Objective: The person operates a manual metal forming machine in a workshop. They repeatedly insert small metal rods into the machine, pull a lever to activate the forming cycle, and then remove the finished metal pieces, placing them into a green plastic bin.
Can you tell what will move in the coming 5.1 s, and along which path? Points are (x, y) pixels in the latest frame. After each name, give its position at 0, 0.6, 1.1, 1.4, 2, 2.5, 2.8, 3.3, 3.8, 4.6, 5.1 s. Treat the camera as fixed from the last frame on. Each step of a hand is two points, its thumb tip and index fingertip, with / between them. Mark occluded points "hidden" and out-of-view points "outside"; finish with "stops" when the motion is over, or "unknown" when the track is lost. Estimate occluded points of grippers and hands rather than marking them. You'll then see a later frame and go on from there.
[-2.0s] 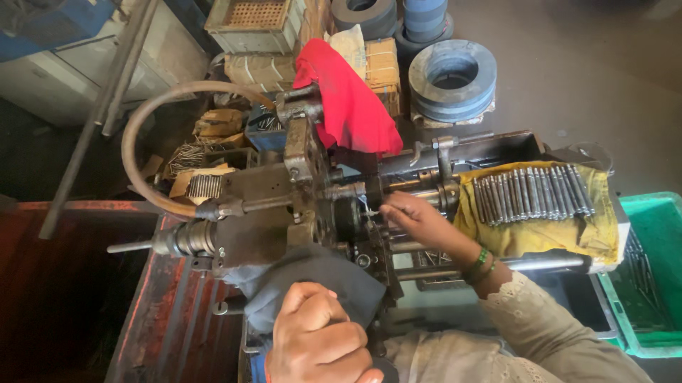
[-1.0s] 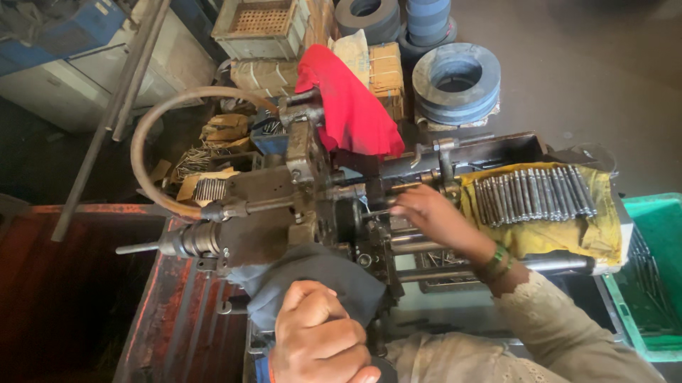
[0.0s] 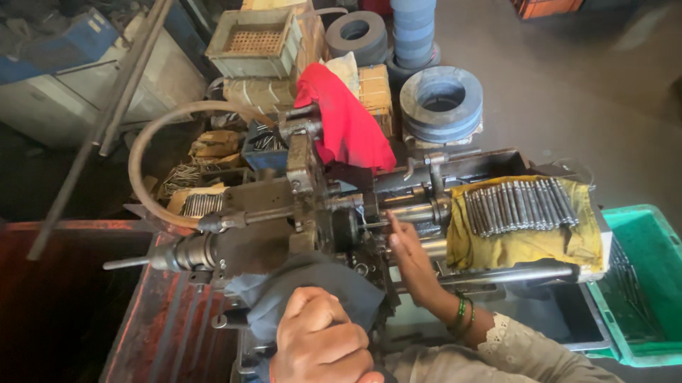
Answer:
small steel rod: (376, 224) (363, 228) (363, 229) (361, 231) (359, 238) (360, 235) (359, 234) (359, 236) (359, 233) hidden hidden
left hand: (390, 374)/(352, 362) (386, 376)/(355, 364) (380, 381)/(354, 363) (377, 381)/(355, 365) (374, 379)/(355, 364) (374, 370)/(355, 355) (371, 366)/(350, 347) (361, 356)/(348, 349) (360, 362)/(348, 351) (366, 344)/(351, 343) (363, 353)/(348, 352)
right hand: (394, 236)/(388, 212) (389, 241)/(367, 216) (392, 249)/(367, 221) (392, 254)/(368, 227) (386, 268)/(364, 233) (387, 266)/(365, 230) (390, 265)/(368, 229) (389, 266)/(367, 230) (390, 265)/(370, 229) (405, 246)/(392, 224) (458, 208)/(463, 199)

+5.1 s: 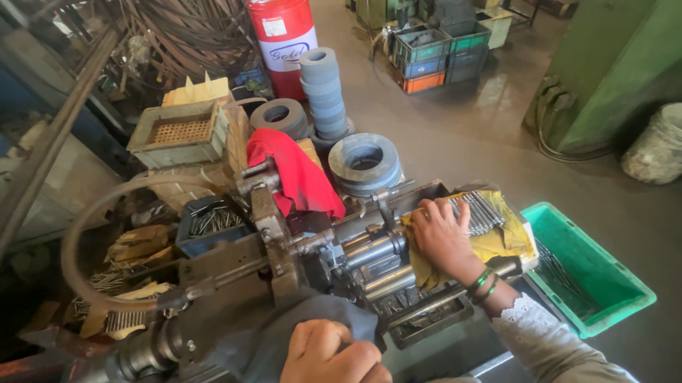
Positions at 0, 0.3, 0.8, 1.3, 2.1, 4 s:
small steel rod: hidden hidden (396, 218) (391, 229) (389, 233) (394, 240)
left hand: (381, 377)/(367, 380) (376, 364)/(363, 369) (368, 356)/(361, 354) (373, 360)/(359, 363) (382, 380)/(364, 376) (351, 346)/(342, 353)
right hand: (416, 226)/(417, 218) (416, 230)/(416, 215) (395, 226)/(393, 217) (388, 236)/(386, 226) (388, 242)/(385, 230) (389, 244)/(385, 232)

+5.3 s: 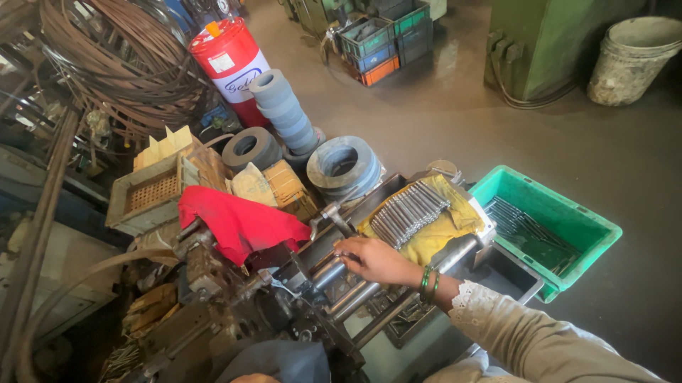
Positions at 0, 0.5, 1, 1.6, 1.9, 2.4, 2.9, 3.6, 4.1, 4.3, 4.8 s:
small steel rod: (347, 255) (348, 257) (349, 258) (347, 256) (347, 256) (345, 257) (346, 260) (345, 260) (344, 255) (343, 252) (314, 280)
right hand: (344, 262)/(337, 249) (343, 264)/(338, 252) (345, 265)/(338, 254) (343, 260)/(335, 251) (339, 265)/(336, 251) (338, 267)/(337, 256) (339, 268)/(336, 260) (338, 269)/(337, 260) (337, 264)/(335, 253) (337, 258)/(336, 249) (304, 289)/(309, 284)

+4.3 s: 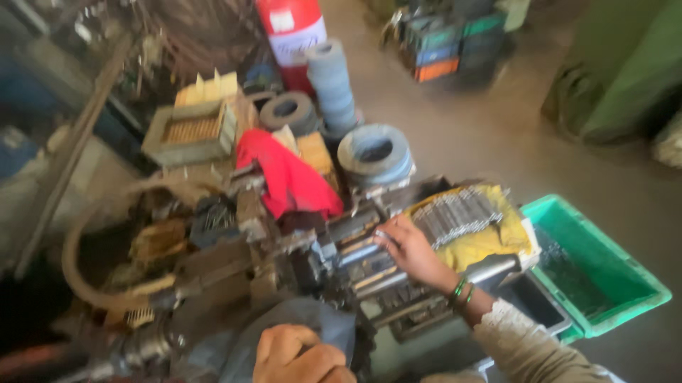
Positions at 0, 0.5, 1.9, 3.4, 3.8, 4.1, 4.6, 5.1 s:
small steel rod: (384, 235) (348, 254) (386, 229) hidden hidden hidden hidden hidden
left hand: (351, 380)/(342, 377) (359, 372)/(342, 367) outside/(339, 377) (341, 361)/(332, 362) outside/(346, 377) outside/(346, 373) (351, 374)/(344, 377) (326, 349)/(324, 367)
right hand: (376, 240)/(377, 230) (337, 260)/(341, 257) (378, 231)/(380, 225) (479, 184)/(484, 179) (480, 184)/(482, 179) (481, 184)/(483, 179) (487, 186)/(494, 183) (492, 188)/(499, 183)

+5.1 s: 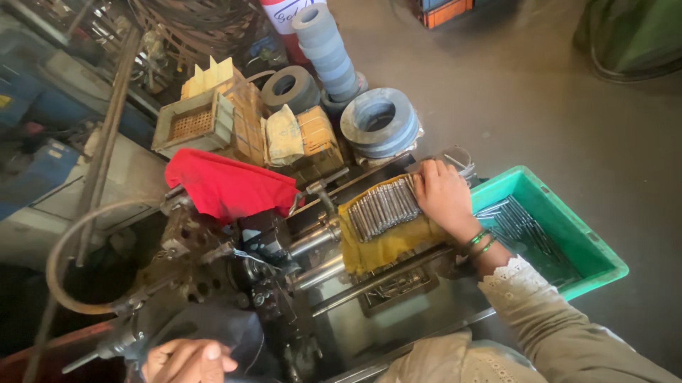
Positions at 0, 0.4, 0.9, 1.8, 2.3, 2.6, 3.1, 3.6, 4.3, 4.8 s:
left hand: (210, 345)/(216, 357) (194, 354)/(208, 377) (212, 342)/(207, 356) (212, 352)/(203, 360) (219, 349)/(211, 355) (216, 355)/(210, 363) (208, 361)/(202, 374) (204, 364)/(198, 382) (206, 359)/(204, 373) (206, 360)/(206, 373)
right hand: (415, 177)/(424, 171) (417, 178)/(426, 168) (418, 178)/(427, 169) (294, 253)/(285, 243) (303, 253)/(294, 238) (297, 252)/(294, 241) (298, 251)/(296, 244) (299, 253)/(297, 246) (303, 254)/(302, 243) (303, 253)/(303, 242)

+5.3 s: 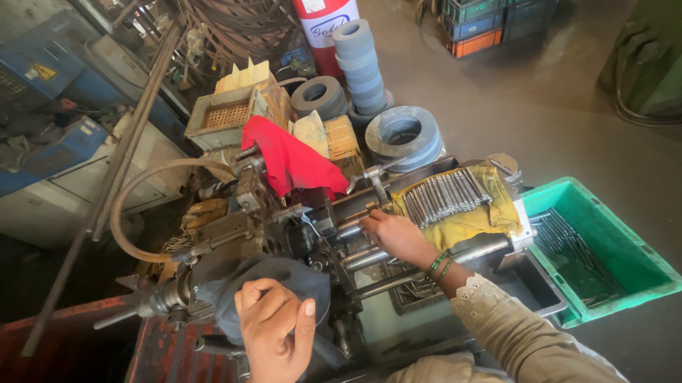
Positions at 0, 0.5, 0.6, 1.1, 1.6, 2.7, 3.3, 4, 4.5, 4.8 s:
small steel rod: hidden hidden hidden hidden (370, 223) (371, 228) (351, 235) (328, 231) (320, 238) (321, 236)
right hand: (367, 233)/(364, 224) (368, 234)/(363, 223) (368, 234)/(363, 224) (366, 234)/(364, 225) (364, 229)/(366, 221) (365, 234)/(366, 226) (342, 239)/(346, 235) (340, 224)/(337, 218) (336, 241)/(324, 229) (342, 243)/(327, 230)

